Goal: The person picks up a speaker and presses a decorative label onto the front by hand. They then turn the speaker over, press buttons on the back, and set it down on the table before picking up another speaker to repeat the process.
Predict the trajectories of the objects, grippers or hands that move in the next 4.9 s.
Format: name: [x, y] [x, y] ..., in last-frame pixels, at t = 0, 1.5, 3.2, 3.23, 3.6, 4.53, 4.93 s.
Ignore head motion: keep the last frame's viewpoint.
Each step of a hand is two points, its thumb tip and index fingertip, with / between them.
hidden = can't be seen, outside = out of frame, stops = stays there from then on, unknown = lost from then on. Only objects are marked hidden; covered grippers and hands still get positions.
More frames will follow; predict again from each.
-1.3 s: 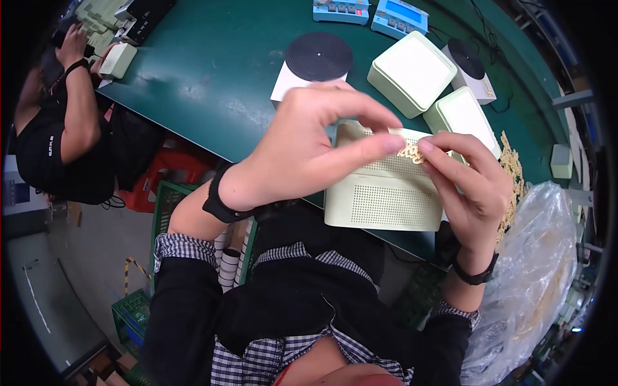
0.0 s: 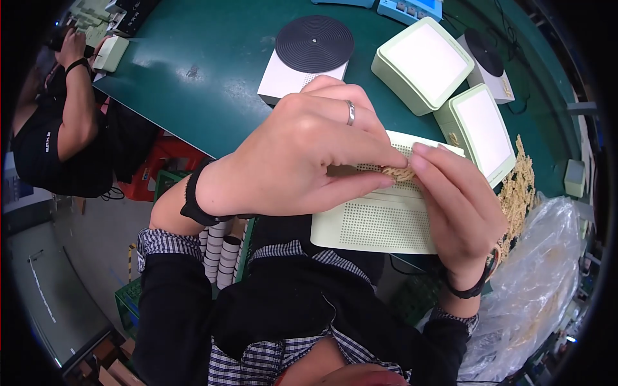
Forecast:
pale green box speaker: [406, 159] [386, 161] [393, 145] [392, 146] [398, 130] [405, 139] [405, 139]
gold script label: [399, 173] [400, 163] [404, 159] [403, 160] [404, 152] [412, 159] [412, 159]
gold script label: hidden [455, 206] [454, 131] [451, 131] [449, 155] [421, 261] [429, 261]
left hand: [376, 186]/[395, 163] [362, 173]/[378, 159] [391, 163]/[392, 135] [393, 164]/[393, 134] [390, 159]/[388, 128] [427, 245]/[434, 220] [442, 213]/[451, 181]
right hand: [418, 182]/[420, 155] [430, 182]/[422, 157] [401, 155]/[414, 145] [402, 155]/[414, 142] [406, 165]/[410, 131] [396, 275]/[436, 251] [440, 250]/[433, 242]

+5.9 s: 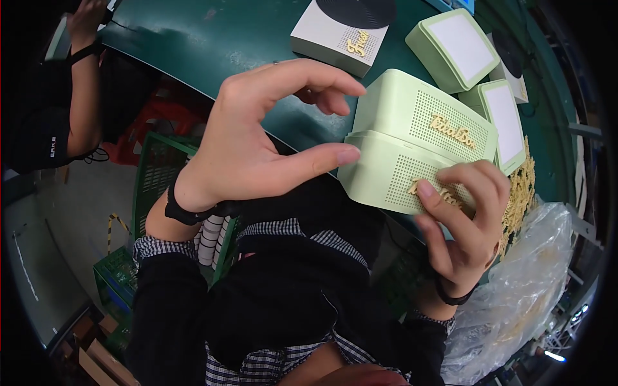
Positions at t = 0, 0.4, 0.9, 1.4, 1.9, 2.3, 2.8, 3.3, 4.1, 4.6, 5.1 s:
pale green box speaker: [427, 118] [437, 130] [419, 117] [420, 113] [423, 105] [379, 117] [276, 104] [319, 114] [325, 111] [346, 122] [339, 124]
pale green box speaker: [401, 176] [425, 192] [413, 176] [413, 172] [402, 171] [415, 226] [438, 209] [424, 202] [412, 190] [421, 197] [416, 201]
gold script label: [453, 132] [454, 147] [441, 135] [448, 134] [442, 126] [388, 166] [277, 117] [333, 175] hidden hidden hidden
gold script label: [436, 195] [435, 205] [419, 188] [423, 185] [412, 180] [402, 262] [433, 244] hidden hidden hidden hidden
left hand: [337, 160]/[353, 78] [419, 190]/[388, 66] [407, 183]/[390, 60] [409, 180]/[401, 71] [414, 154]/[410, 77] [337, 138]/[368, 110] [265, 155]/[238, 104] [293, 161]/[309, 94] [302, 157]/[332, 96] [306, 160]/[347, 87] [303, 163]/[337, 90]
right hand: [418, 220]/[424, 187] [436, 232]/[453, 179] [443, 190]/[484, 136] [445, 182]/[485, 137] [419, 195]/[458, 162] [406, 257]/[426, 264] [428, 247]/[456, 247] [415, 240]/[461, 188] [419, 237]/[449, 158] [417, 242]/[454, 163] [410, 247]/[452, 168]

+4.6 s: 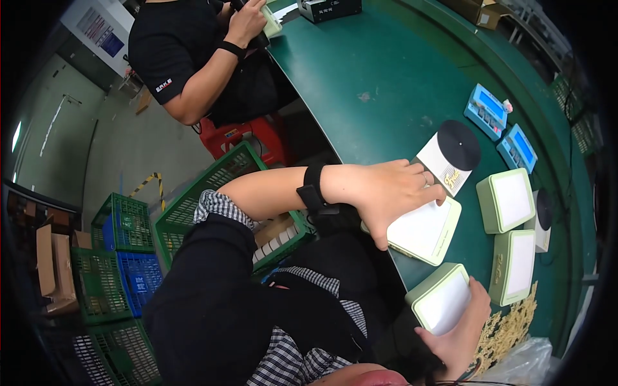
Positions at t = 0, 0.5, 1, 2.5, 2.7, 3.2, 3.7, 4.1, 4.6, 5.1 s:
pale green box speaker: [417, 224] [417, 221] [416, 219] [420, 235] [421, 244] [421, 256] [433, 241] stops
pale green box speaker: [441, 299] [438, 299] [442, 298] [473, 297] [475, 301] stops
white turntable-shaped speaker with black disc: [448, 157] [448, 157] [448, 157] [448, 157] [448, 157] [448, 157] [448, 157] [448, 157] [437, 139] [299, 119]
left hand: [384, 235]/[433, 200] [381, 236]/[428, 199] [382, 233]/[429, 197] [382, 237]/[432, 213] [386, 244]/[420, 239] [388, 259]/[428, 249] [400, 273]/[455, 247] [457, 189]/[459, 126] [424, 156]/[428, 101] [225, 170]/[353, 74]
right hand: [423, 332]/[475, 278] [417, 332]/[473, 282] [416, 332]/[470, 281] [444, 313]/[485, 289] [444, 312]/[478, 292] [438, 313]/[475, 292] [441, 310]/[476, 291] stops

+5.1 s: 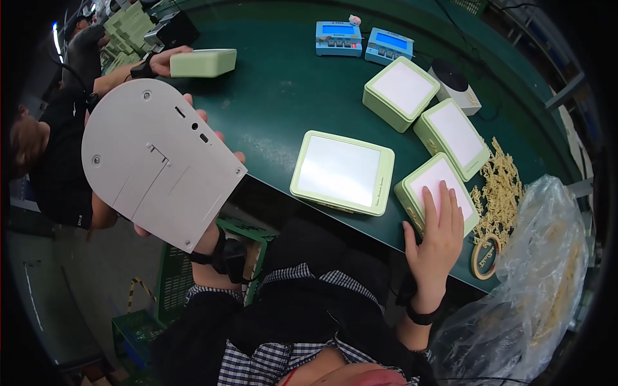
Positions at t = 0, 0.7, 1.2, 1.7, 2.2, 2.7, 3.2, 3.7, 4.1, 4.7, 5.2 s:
pale green box speaker: [401, 93] [401, 93] [401, 93] [401, 93] [401, 93] [401, 93] [401, 93] [379, 94] [324, 95] [332, 94] [326, 94]
white turntable-shaped speaker with black disc: [162, 162] [188, 169] [196, 157] [199, 155] [253, 164] [432, 230] [453, 269] [488, 288] [494, 282] [492, 296] [491, 275]
left hand: [132, 228]/[179, 103] [167, 222]/[179, 160] [192, 227]/[199, 163] [201, 227]/[206, 169] [266, 246]/[266, 155] [394, 297]/[390, 168] [403, 290]/[462, 184] [364, 116]/[377, 65] [324, 112]/[343, 72] [315, 122]/[342, 72] [315, 123]/[340, 73]
right hand: [413, 224]/[428, 189] [417, 224]/[431, 189] [416, 223]/[431, 189] [416, 222]/[431, 190] [366, 248]/[411, 186] [385, 269]/[396, 207] [444, 278]/[454, 219] [477, 298]/[494, 253] [482, 295]/[496, 260] [475, 312]/[491, 284] [483, 287]/[496, 262]

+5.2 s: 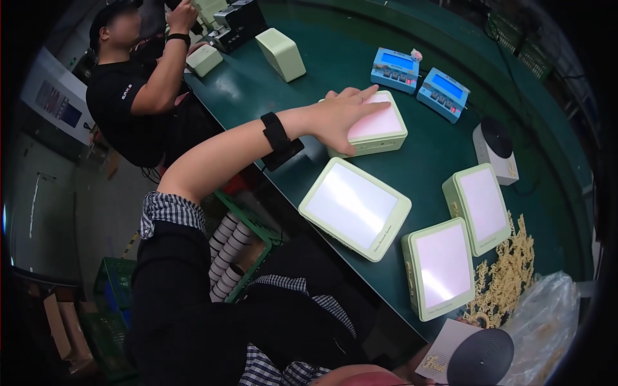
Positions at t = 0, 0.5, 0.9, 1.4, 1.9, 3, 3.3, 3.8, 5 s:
pale green box speaker: [367, 124] [374, 125] [381, 120] [367, 125] [357, 122] [348, 123] [338, 117] [337, 198] [377, 223]
white turntable-shaped speaker with black disc: [466, 355] [509, 330] [542, 302] [572, 267] [563, 180] [574, 217] stops
left hand: [348, 149]/[386, 105] [370, 155]/[395, 110] [389, 148]/[399, 116] [348, 152]/[385, 99] [334, 151]/[375, 96] [355, 147]/[366, 87] [333, 161]/[315, 58] [319, 246]/[329, 148] [363, 287]/[375, 177]
right hand: [453, 365]/[478, 343] [471, 323]/[496, 297] [496, 298]/[520, 269] [580, 286]/[578, 265] [570, 178]/[570, 185] [495, 251]/[533, 192] [335, 365]/[427, 266] [304, 265]/[353, 248] [335, 287]/[351, 286]

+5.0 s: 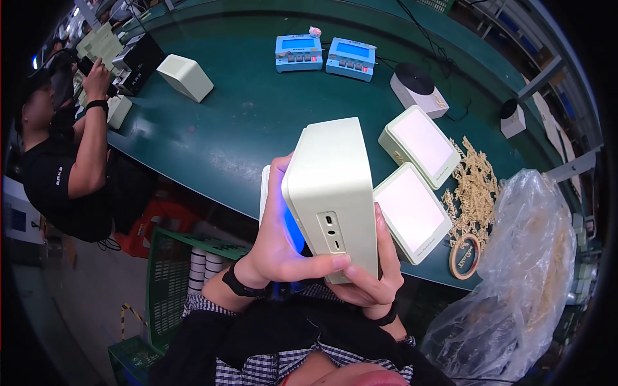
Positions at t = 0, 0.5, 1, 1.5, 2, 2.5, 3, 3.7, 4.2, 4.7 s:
pale green box speaker: [266, 188] [266, 188] [266, 188] [316, 167] [317, 131] stops
pale green box speaker: [411, 212] [411, 212] [411, 212] [411, 212] [411, 212] [411, 212] [411, 212] [411, 212] [411, 212] [419, 222]
pale green box speaker: [331, 198] [366, 200] [389, 203] [505, 203] [527, 125] [506, 110] stops
pale green box speaker: [185, 78] [185, 78] [185, 78] [185, 78] [185, 82] [181, 92] [256, 231] [309, 188] [327, 214] [327, 214]
white turntable-shaped speaker with black disc: [418, 90] [418, 90] [418, 90] [418, 90] [418, 90] [418, 90] [417, 88] [549, 291] [458, 313] [450, 294]
left hand: [345, 259]/[312, 158] [376, 262]/[351, 156] [382, 267]/[356, 166] [326, 208]/[349, 174] [157, 101]/[184, 56] [156, 95]/[168, 68] [237, 242]/[258, 198] [298, 210]/[316, 164] [395, 230]/[446, 201] [379, 220]/[446, 188]
right hand: [321, 271]/[334, 263] [342, 267]/[364, 260] [357, 279]/[382, 270] [501, 262]/[529, 243] [542, 148]/[546, 138] [507, 101]/[519, 104] [405, 88]/[429, 65] [558, 314]/[569, 261] [469, 344]/[472, 300] [429, 306]/[476, 277]

